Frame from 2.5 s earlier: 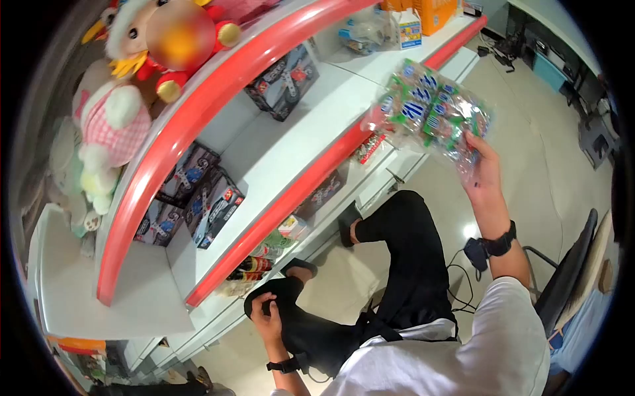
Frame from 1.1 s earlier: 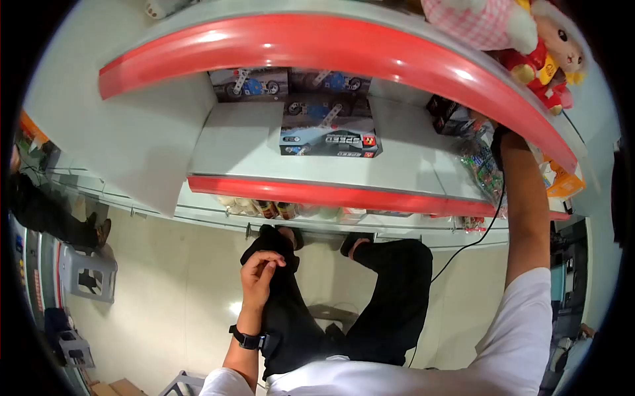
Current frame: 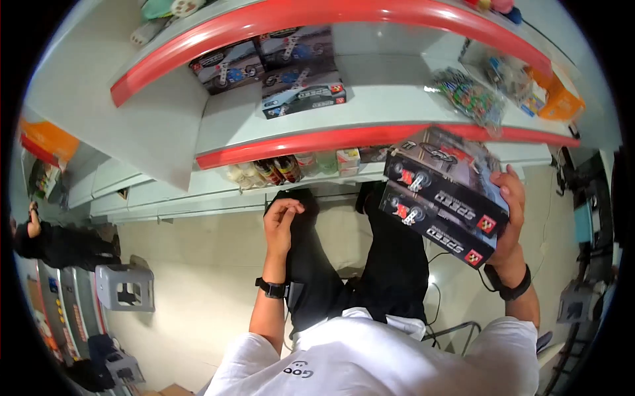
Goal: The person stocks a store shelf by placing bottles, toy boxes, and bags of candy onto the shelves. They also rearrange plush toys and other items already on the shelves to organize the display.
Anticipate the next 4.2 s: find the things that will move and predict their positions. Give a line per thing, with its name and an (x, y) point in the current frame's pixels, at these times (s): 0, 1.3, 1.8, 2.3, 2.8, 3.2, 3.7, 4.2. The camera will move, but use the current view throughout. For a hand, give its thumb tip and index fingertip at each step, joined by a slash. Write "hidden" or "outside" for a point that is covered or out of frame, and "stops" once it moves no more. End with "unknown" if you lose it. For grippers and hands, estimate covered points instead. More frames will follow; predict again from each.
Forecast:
pair of black toy boxes with red motorbike: (444, 196) (432, 149) (440, 159) (424, 145) hidden hidden hidden hidden
left hand: (294, 206)/(297, 202) (312, 207)/(315, 206) (307, 208)/(310, 207) (308, 206)/(310, 206) (310, 204)/(312, 204) (303, 207)/(305, 206) (305, 204)/(308, 202) (359, 226)/(359, 218)
right hand: (461, 217)/(497, 184) (426, 118)/(437, 112) (431, 180)/(445, 154) (411, 144)/(423, 133) (429, 156)/(431, 146) (450, 148)/(453, 143) (418, 192)/(421, 180) (334, 112)/(332, 90)

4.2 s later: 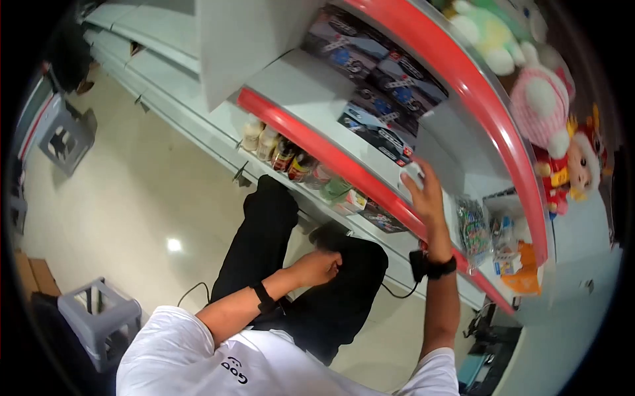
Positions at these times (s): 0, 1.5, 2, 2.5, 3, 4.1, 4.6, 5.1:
black toy box with blue motorbike: (379, 124) (454, 155) (422, 129) (396, 134) (399, 134) (405, 95) (403, 93) (404, 100)
left hand: (333, 268)/(339, 262) (331, 275)/(332, 265) (333, 278)/(336, 270) (331, 276)/(334, 268) (332, 276)/(333, 268) (331, 279)/(332, 269) stops
right hand: (402, 175)/(413, 156) (453, 154)/(442, 131) (391, 151)/(393, 146) (400, 136)/(398, 120) (413, 153)/(417, 113) (419, 102)/(427, 76) (410, 89)/(420, 57) (416, 105)/(423, 65)

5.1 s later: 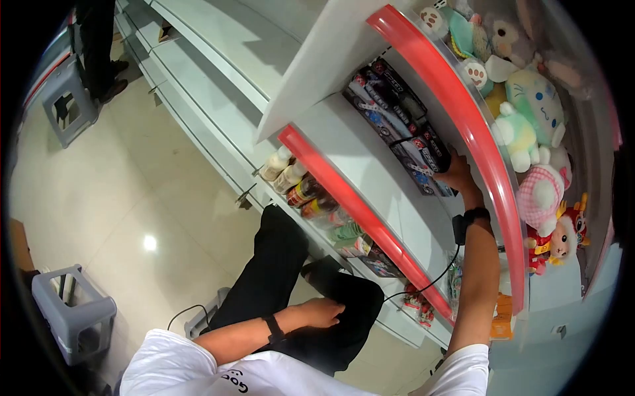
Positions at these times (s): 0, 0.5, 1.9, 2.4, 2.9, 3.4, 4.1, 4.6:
black toy box with blue motorbike: (425, 165) (419, 189) (407, 304) (403, 296) (402, 292) hidden hidden hidden
black toy box with blue motorbike: (437, 150) (433, 169) hidden (409, 302) (404, 299) hidden hidden hidden
left hand: (337, 320)/(338, 310) (334, 317)/(336, 307) (338, 288)/(340, 282) (340, 281)/(342, 274) (344, 281)/(346, 275) (347, 279)/(347, 273) (340, 265)/(342, 262) (336, 261)/(338, 257)
right hand: (437, 174)/(450, 139) (437, 202)/(449, 170) (415, 299)/(427, 304) (414, 307)/(424, 303) (398, 294)/(409, 297) (405, 275)/(416, 275) (402, 293)/(409, 291) (410, 293)/(416, 298)

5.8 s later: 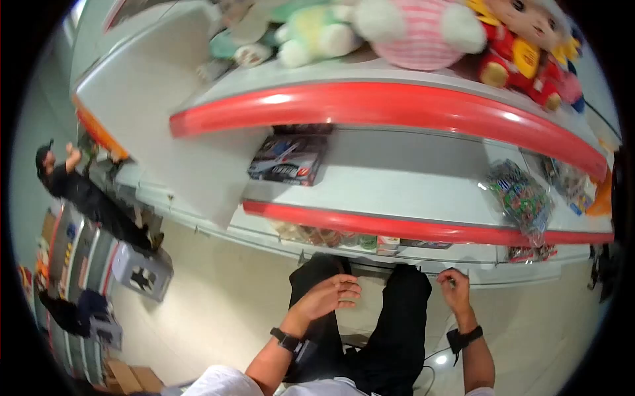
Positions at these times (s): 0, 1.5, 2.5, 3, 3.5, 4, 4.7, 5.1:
black toy box with blue motorbike: (287, 159) (284, 131) (466, 324) (507, 257) hidden hidden hidden hidden
black toy box with red motorbike: (303, 130) hidden (477, 316) (513, 253) hidden hidden hidden hidden
left hand: (337, 281)/(354, 277) (312, 279)/(329, 275) (325, 290)/(340, 286) (358, 295)/(368, 291) (364, 293)/(372, 289) (368, 289)/(377, 285) (388, 290)/(397, 289) (386, 295)/(395, 295)
right hand: (441, 276)/(439, 274) (271, 114)/(278, 96) (461, 349)/(491, 330) (503, 263)/(522, 251) (498, 225)/(510, 221) (498, 220)/(504, 220) (453, 300)/(452, 293) (452, 318)/(451, 314)

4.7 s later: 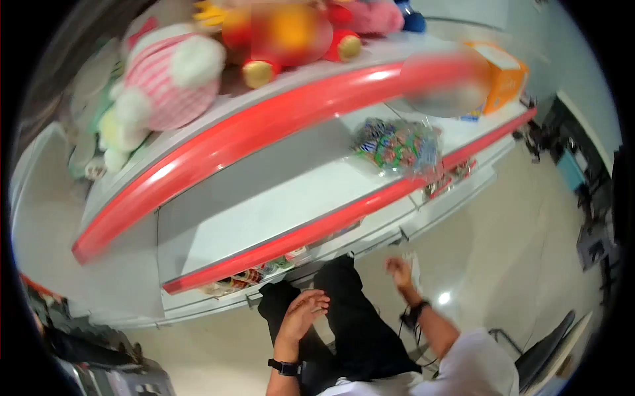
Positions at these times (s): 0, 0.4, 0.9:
left hand: (310, 298)/(319, 291) (313, 302)/(321, 297) (298, 307)/(306, 302)
right hand: (392, 262)/(386, 258) (396, 281)/(393, 278) (304, 287)/(294, 272)

